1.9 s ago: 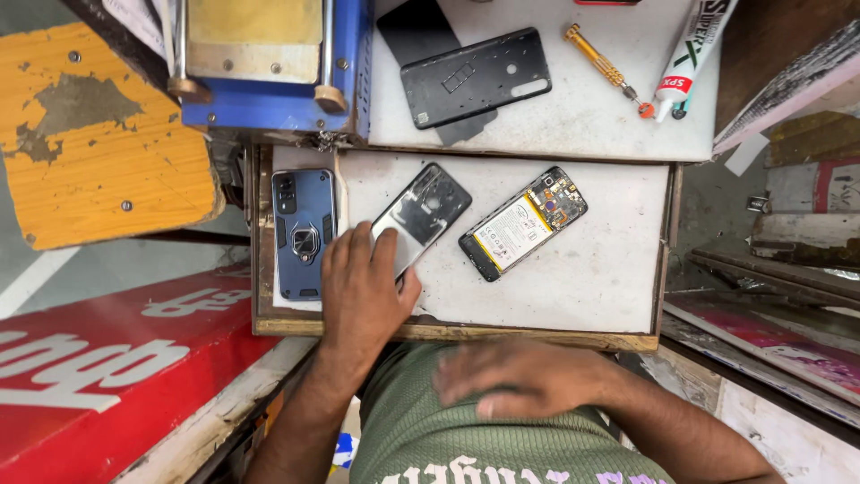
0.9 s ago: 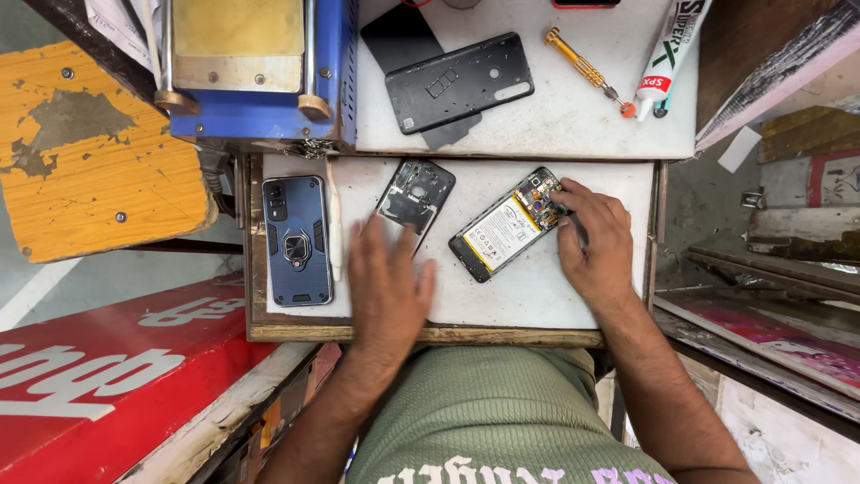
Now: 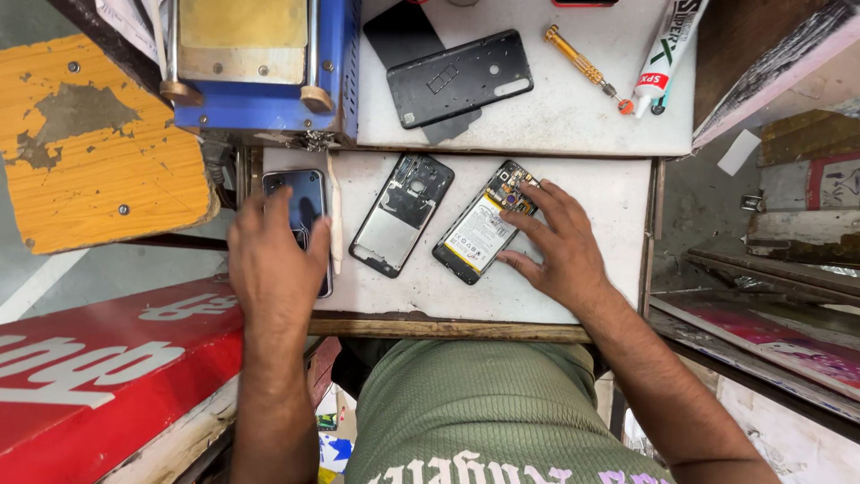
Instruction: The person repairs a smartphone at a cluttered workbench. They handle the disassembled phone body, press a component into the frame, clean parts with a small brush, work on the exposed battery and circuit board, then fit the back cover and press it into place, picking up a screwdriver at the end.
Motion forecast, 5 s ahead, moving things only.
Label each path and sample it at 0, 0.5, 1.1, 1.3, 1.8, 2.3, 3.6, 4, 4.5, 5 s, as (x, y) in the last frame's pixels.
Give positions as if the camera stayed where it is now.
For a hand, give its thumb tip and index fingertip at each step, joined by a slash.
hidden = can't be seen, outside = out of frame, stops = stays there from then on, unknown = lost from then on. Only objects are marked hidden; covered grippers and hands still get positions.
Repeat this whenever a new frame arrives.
opened phone body with exposed battery: (489, 222) (485, 227) (485, 227) (485, 227) (486, 223) (512, 199) (519, 209) stops
white toothbrush: (336, 215) (338, 197) (446, 246) (444, 259) (441, 265) (482, 250) (438, 238) (411, 196) (451, 124) (486, 149)
clear spray bottle: hidden hidden hidden hidden hidden hidden outside outside (527, 113) (529, 130)
left hand: (325, 227)/(286, 193) (352, 227)/(327, 212) (435, 282)/(442, 247) (455, 285)/(434, 248) (443, 275)/(431, 235) (442, 277)/(476, 248) (426, 273)/(427, 243) (406, 233)/(400, 198) (446, 182)/(444, 134) (475, 202)/(479, 153)
right hand: (500, 261)/(504, 216) (527, 233)/(528, 201) (539, 223)/(542, 194) (546, 222)/(549, 195) (536, 245)/(518, 175) (539, 262)/(555, 213) (553, 178)/(557, 144) outside (509, 132)/(556, 56) (491, 138)/(547, 96)

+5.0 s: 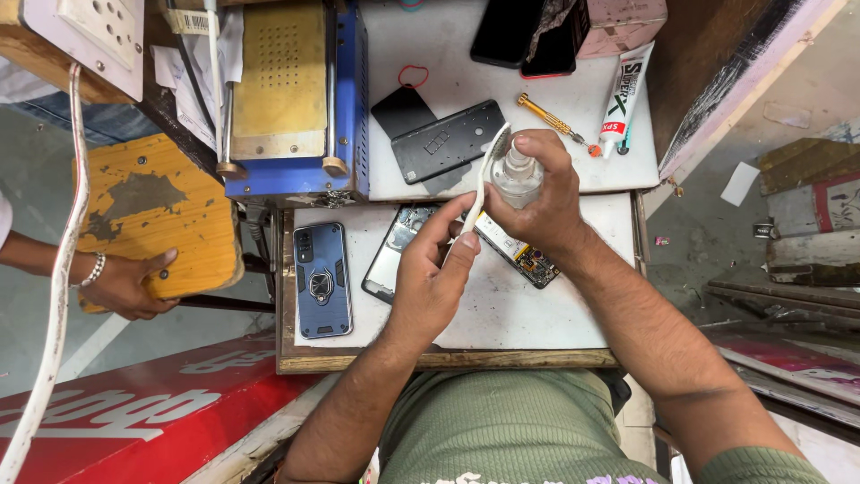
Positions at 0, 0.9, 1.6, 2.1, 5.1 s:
white toothbrush: (478, 191) (476, 195) (402, 273) (409, 292) (430, 317)
clear spray bottle: (516, 173) (511, 171) (461, 92) (423, 32) (423, 32)
left hand: (475, 237)/(476, 197) (473, 242)/(472, 202) (402, 307)/(401, 278) (413, 321)/(409, 291) (432, 324)/(428, 307)

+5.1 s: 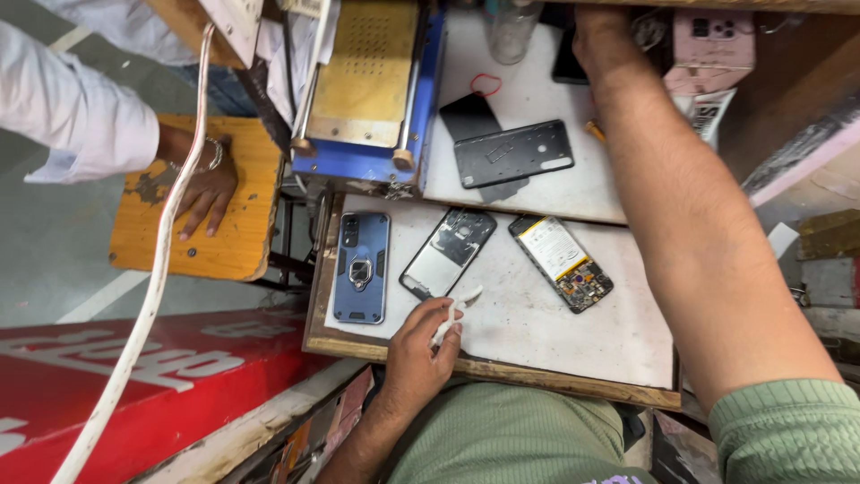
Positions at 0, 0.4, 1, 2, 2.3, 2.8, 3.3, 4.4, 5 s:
white toothbrush: (450, 320) (376, 256) (322, 262) (341, 275) (355, 266) (524, 318) (540, 313) (509, 323) (495, 303)
left hand: (451, 328)/(450, 310) (395, 275)/(356, 259) (331, 293)/(375, 256) (377, 290)/(353, 255) (376, 284)/(353, 254) (494, 343)/(527, 306) (511, 344)/(533, 305) (494, 346)/(509, 307) (487, 322)/(492, 289)

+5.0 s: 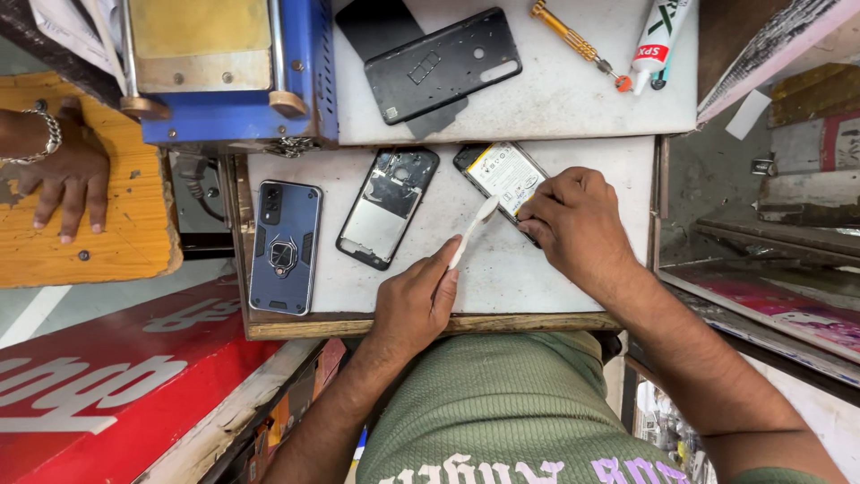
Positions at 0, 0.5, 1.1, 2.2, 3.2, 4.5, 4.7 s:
white toothbrush: (460, 250) (450, 247) (427, 251) (502, 237) (494, 237) (499, 219) (513, 248)
small orange flex cable: hidden (566, 189) (349, 173) stops
left hand: (454, 272)/(454, 236) (446, 274)/(446, 238) (424, 280)/(424, 242) (481, 290)/(500, 247) (483, 277)/(496, 238) (494, 275)/(511, 235) (494, 281)/(510, 241)
right hand: (525, 229)/(526, 211) (550, 193)/(555, 186) (525, 181)/(512, 162) (562, 225)/(566, 198) (570, 214)/(560, 192) (570, 213)/(573, 187) (571, 213)/(571, 189)

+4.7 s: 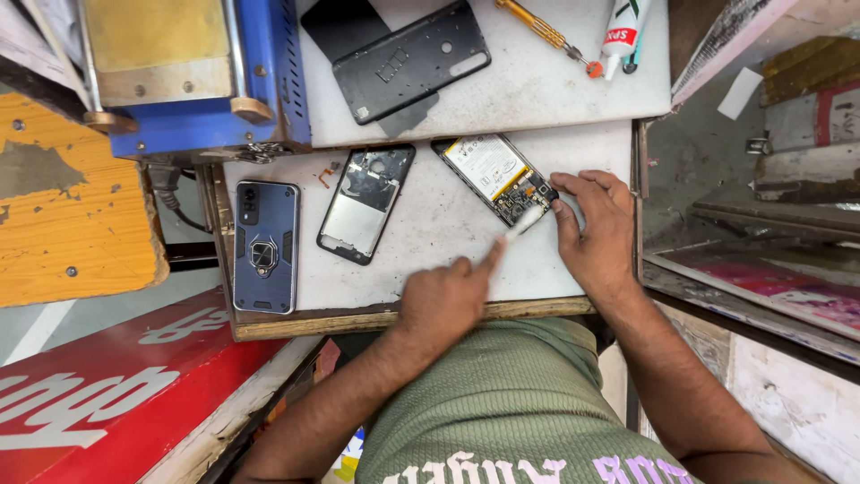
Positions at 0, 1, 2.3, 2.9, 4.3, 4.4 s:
white toothbrush: (501, 242) (504, 244) (486, 220) (497, 252) (497, 232) (512, 241)
right hand: (557, 204)/(556, 180) (552, 206)/(547, 184) (568, 205)/(561, 178) (577, 204)/(563, 178) stops

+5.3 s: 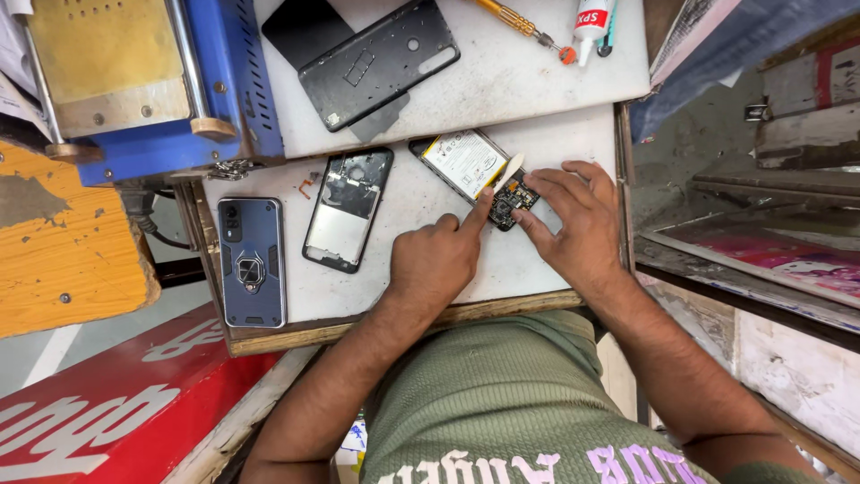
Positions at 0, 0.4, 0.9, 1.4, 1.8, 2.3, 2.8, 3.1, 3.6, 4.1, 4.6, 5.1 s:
opened phone body with exposed battery: (476, 176) (476, 176) (476, 176) (476, 176) (478, 178) (459, 207) (459, 207) (459, 207) (463, 199) (481, 222) stops
white toothbrush: (488, 196) (485, 216) (487, 232) (484, 258) (378, 221) (509, 196) (693, 55) (626, 48) stops
left hand: (466, 245)/(481, 200) (473, 262)/(483, 218) (476, 272)/(484, 230) (468, 289)/(476, 248) (386, 259)/(374, 220) (481, 245)/(486, 199) (359, 245)/(338, 212) (390, 262)/(381, 233) (463, 246)/(439, 191) (496, 292)/(480, 276) (416, 257)/(398, 235) (381, 252)/(347, 216)
right hand: (517, 217)/(528, 180) (526, 211)/(531, 179) (564, 197)/(542, 173) (567, 197)/(544, 174) (509, 232)/(524, 179) (540, 191)/(544, 137) (696, 92)/(702, 89) (607, 92)/(627, 60) (562, 184)/(567, 156) (503, 221)/(496, 190) (507, 215)/(500, 184) (518, 259)/(522, 225)

